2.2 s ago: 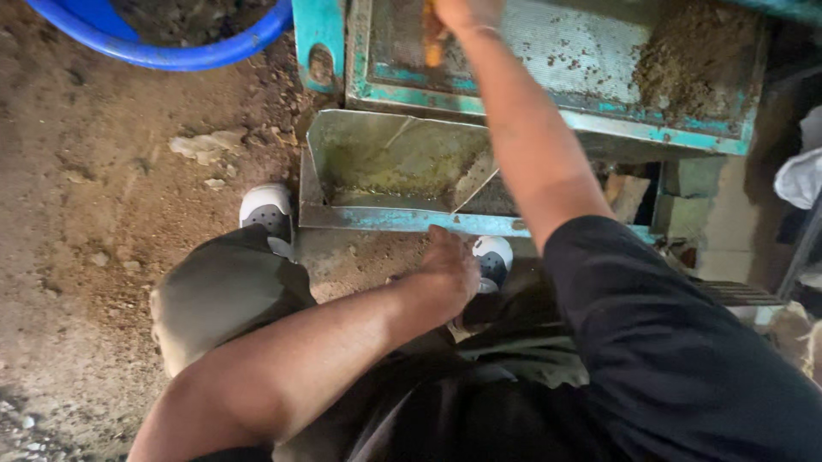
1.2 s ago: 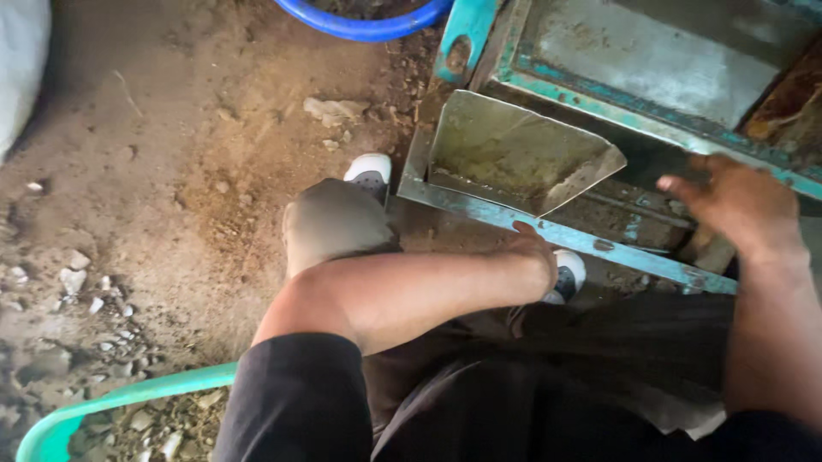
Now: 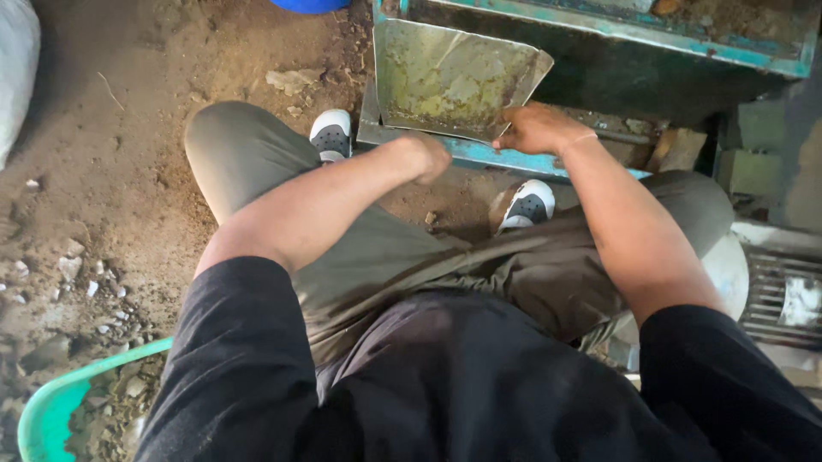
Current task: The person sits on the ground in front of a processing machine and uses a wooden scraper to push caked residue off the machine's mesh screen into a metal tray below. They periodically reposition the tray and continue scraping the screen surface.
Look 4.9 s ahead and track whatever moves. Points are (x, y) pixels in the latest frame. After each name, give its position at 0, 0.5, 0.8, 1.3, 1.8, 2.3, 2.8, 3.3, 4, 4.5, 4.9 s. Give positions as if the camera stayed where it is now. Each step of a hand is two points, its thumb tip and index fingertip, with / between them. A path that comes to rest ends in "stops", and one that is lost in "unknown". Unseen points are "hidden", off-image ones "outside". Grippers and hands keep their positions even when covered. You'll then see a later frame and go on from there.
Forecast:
left hand: (419, 178)/(423, 175) (409, 194)/(417, 184) (423, 180)/(435, 171) (444, 190)/(446, 184) (449, 195)/(454, 194) (429, 196)/(426, 197) (418, 189)/(422, 192) (409, 199)/(411, 196) (436, 197)/(444, 194) (445, 197)/(452, 193) (445, 197)/(452, 192)
right hand: (494, 148)/(501, 123) (510, 177)/(520, 146) (512, 168)/(522, 142) (493, 131)/(506, 111) (472, 123)/(476, 106) (472, 138)/(484, 132) (494, 160)/(504, 142) (497, 162)/(512, 146) (480, 128)/(486, 105) (461, 122)/(467, 101) (461, 123)/(465, 101)

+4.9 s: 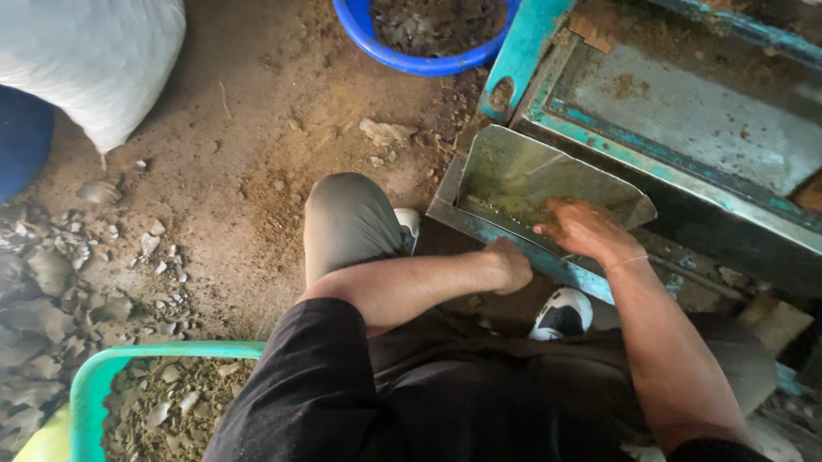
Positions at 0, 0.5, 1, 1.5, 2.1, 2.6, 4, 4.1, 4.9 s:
left hand: (497, 288)/(505, 283) (498, 281)/(504, 276) (489, 285)/(495, 282) (483, 298)/(494, 290) (489, 296)/(497, 293) (482, 299)/(492, 290) (483, 301)/(495, 290) (484, 299)/(496, 290) (491, 289)/(498, 287)
right hand: (534, 232)/(545, 208) (539, 232)/(548, 206) (540, 239)/(555, 221) (536, 242)/(545, 219) stops

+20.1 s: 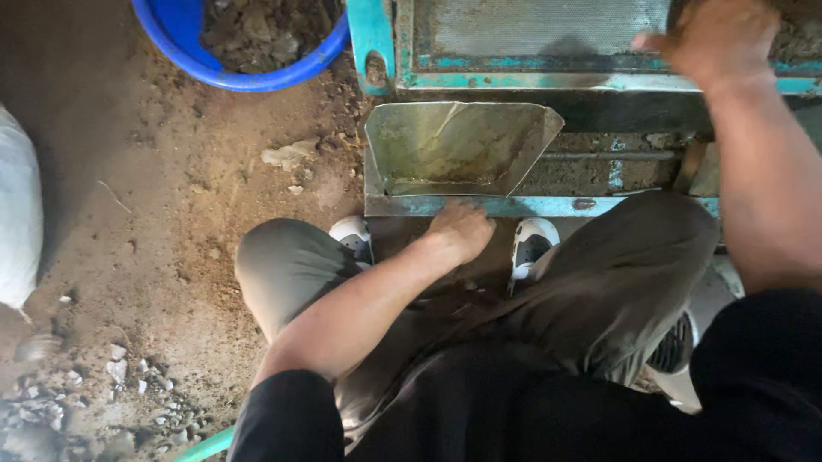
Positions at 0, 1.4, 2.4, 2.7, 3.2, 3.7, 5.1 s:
brown wooden scraper: (681, 18) (691, 34) stops
left hand: (482, 233)/(480, 233) (424, 242)/(434, 230) (436, 244)/(445, 234) (448, 234)/(456, 225) (437, 238)/(445, 231) (434, 239)/(442, 230) (422, 241)/(433, 231)
right hand: (634, 43)/(690, 35) (504, 205)/(514, 181) (494, 217)/(508, 195) (485, 209)/(501, 189) (463, 195)/(477, 168) stops

